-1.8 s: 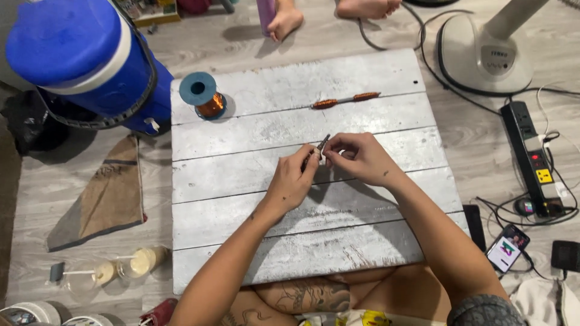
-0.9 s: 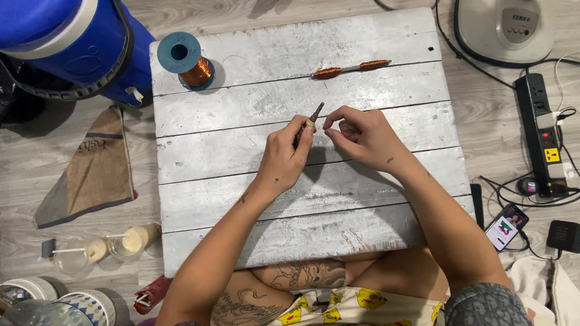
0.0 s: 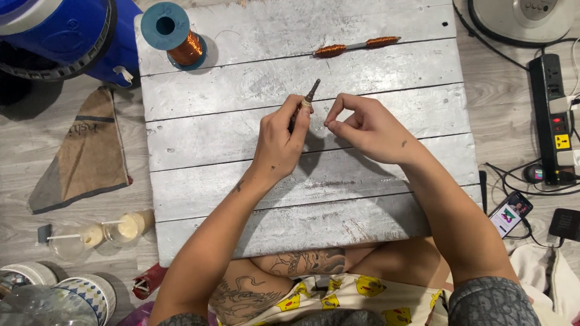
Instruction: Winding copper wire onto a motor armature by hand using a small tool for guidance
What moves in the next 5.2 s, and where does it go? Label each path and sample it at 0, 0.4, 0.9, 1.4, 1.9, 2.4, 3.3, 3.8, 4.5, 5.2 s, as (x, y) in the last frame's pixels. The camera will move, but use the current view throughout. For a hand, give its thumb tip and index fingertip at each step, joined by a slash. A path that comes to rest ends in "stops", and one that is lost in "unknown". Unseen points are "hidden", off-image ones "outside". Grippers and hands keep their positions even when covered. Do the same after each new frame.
motor armature with copper windings: (299, 114) (301, 115) (304, 118) (305, 121) (307, 123) (304, 119) (304, 121) (295, 114) (287, 122) (296, 116)
left hand: (305, 105)/(312, 114) (307, 107)/(315, 115) (312, 111)/(317, 113) (313, 115)/(319, 112) (315, 117)/(320, 113) (311, 114)/(314, 107) (315, 116)/(310, 106) (305, 107)/(301, 100) (289, 97)/(301, 108) (307, 106)/(306, 102)
right hand: (335, 127)/(329, 127) (329, 122)/(326, 117) (323, 124)/(322, 123) (325, 116)/(325, 118) (323, 117)/(323, 115) (325, 112)/(324, 110) (331, 118)/(322, 118) (332, 119)/(328, 118) (343, 114)/(339, 111) (320, 115)/(317, 114)

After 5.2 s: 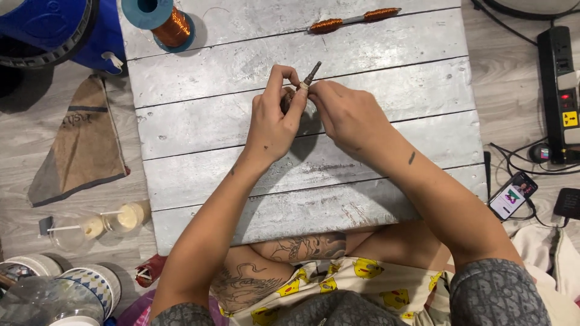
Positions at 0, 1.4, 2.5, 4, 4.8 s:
motor armature with copper windings: (290, 100) (293, 132) (283, 111) (287, 129) (274, 114)
left hand: (302, 89)/(300, 84) (295, 140)/(303, 114) (302, 119)/(295, 126) (308, 143)/(294, 147) (302, 125)/(284, 133)
right hand: (316, 98)/(313, 97) (327, 113)/(316, 120) (316, 114)/(311, 111) (311, 114)/(307, 117) (307, 112)/(302, 111)

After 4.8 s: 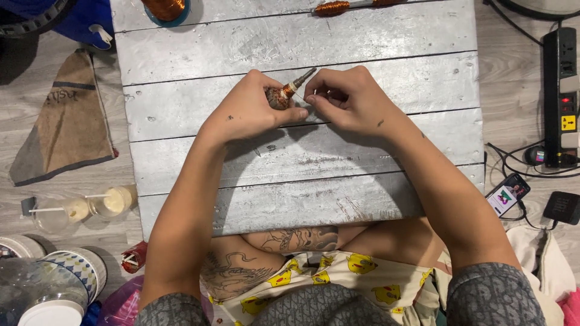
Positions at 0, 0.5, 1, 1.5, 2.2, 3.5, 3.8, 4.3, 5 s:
motor armature with copper windings: (276, 99) (295, 130) (278, 104) (290, 138) (274, 100) (279, 103) (278, 103) (297, 133) (282, 109)
left hand: (305, 113)/(286, 120) (310, 149)/(293, 147) (302, 118)/(283, 127) (305, 157)/(290, 153) (298, 119)/(278, 126) (300, 115)/(283, 125) (302, 119)/(290, 125) (308, 148)/(295, 145) (293, 125)/(282, 132)
right hand: (312, 99)/(307, 98) (309, 104)/(310, 104) (308, 108)/(303, 106) (308, 105)/(307, 109) (305, 106)/(300, 101) (307, 113)/(306, 107) (311, 101)/(307, 101) (315, 106)/(314, 108) (314, 114)/(308, 110)

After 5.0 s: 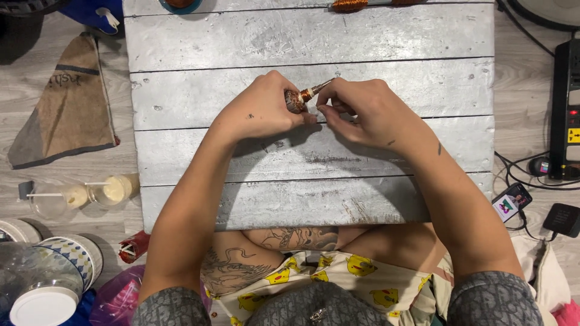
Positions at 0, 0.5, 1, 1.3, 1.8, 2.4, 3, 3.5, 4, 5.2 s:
motor armature with copper windings: (293, 101) (293, 99) (288, 95) (297, 114) (307, 129) (296, 104) (301, 98) (295, 91) (296, 71) (320, 64)
left hand: (303, 118)/(292, 125) (301, 113)/(294, 120) (306, 111)/(295, 118) (314, 131)/(302, 133) (313, 142)/(302, 139) (319, 123)/(306, 126) (309, 119)/(306, 107) (314, 69)/(316, 91) (292, 30)/(309, 42) (313, 44)/(327, 40)
right hand: (326, 108)/(321, 104) (326, 103)/(322, 102) (326, 104)/(322, 102) (326, 109)/(325, 106) (328, 101)/(327, 104) (328, 98)/(324, 94) (325, 95)/(322, 94) (332, 81)/(325, 79) (304, 92)/(295, 82) (304, 81)/(325, 67)

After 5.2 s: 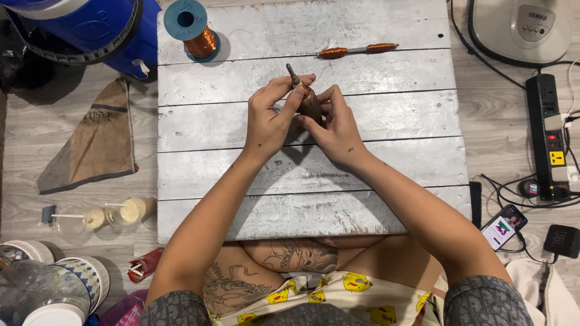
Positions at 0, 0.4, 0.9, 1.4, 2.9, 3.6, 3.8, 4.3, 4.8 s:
motor armature with copper windings: (309, 103) (312, 103) (308, 97) (315, 100) (314, 94) (313, 96) (316, 98) (319, 94) (321, 93)
left hand: (301, 87)/(312, 85) (298, 85)/(312, 80) (295, 80)/(306, 74) (299, 81)/(311, 75) (293, 84)/(304, 73) (292, 81)/(304, 72) (295, 85)/(307, 73) stops
right hand: (298, 117)/(314, 106) (300, 114)/(325, 98) (302, 108)/(308, 87) (303, 107)/(325, 87) (309, 112)/(321, 85) (309, 111)/(308, 86) (306, 115)/(314, 85) (313, 99)/(325, 77) (313, 107)/(319, 72)

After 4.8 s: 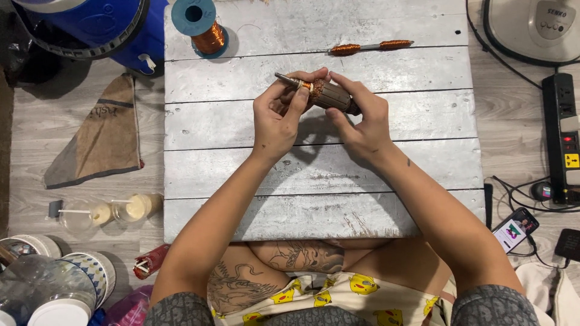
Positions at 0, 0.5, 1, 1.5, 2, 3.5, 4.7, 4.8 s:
motor armature with copper windings: (329, 95) (324, 99) (326, 98) (323, 100) (313, 107) stops
small white plank table: (319, 119) (319, 119) (319, 119) (319, 119) (320, 128) (310, 119) (317, 92) (316, 108)
left hand: (308, 86)/(317, 77) (303, 85)/(313, 77) (270, 87)/(295, 54) (210, 78)/(178, 37) (191, 197)/(166, 179) (186, 187)/(158, 180) (207, 126)/(178, 122) (209, 138)/(178, 139)
right hand: (322, 109)/(328, 74) (314, 113)/(327, 83) (317, 116)/(326, 82) (325, 125)/(326, 96) (328, 165)/(340, 122) (427, 177)/(449, 155) (433, 142)/(476, 126) (434, 153)/(474, 135)

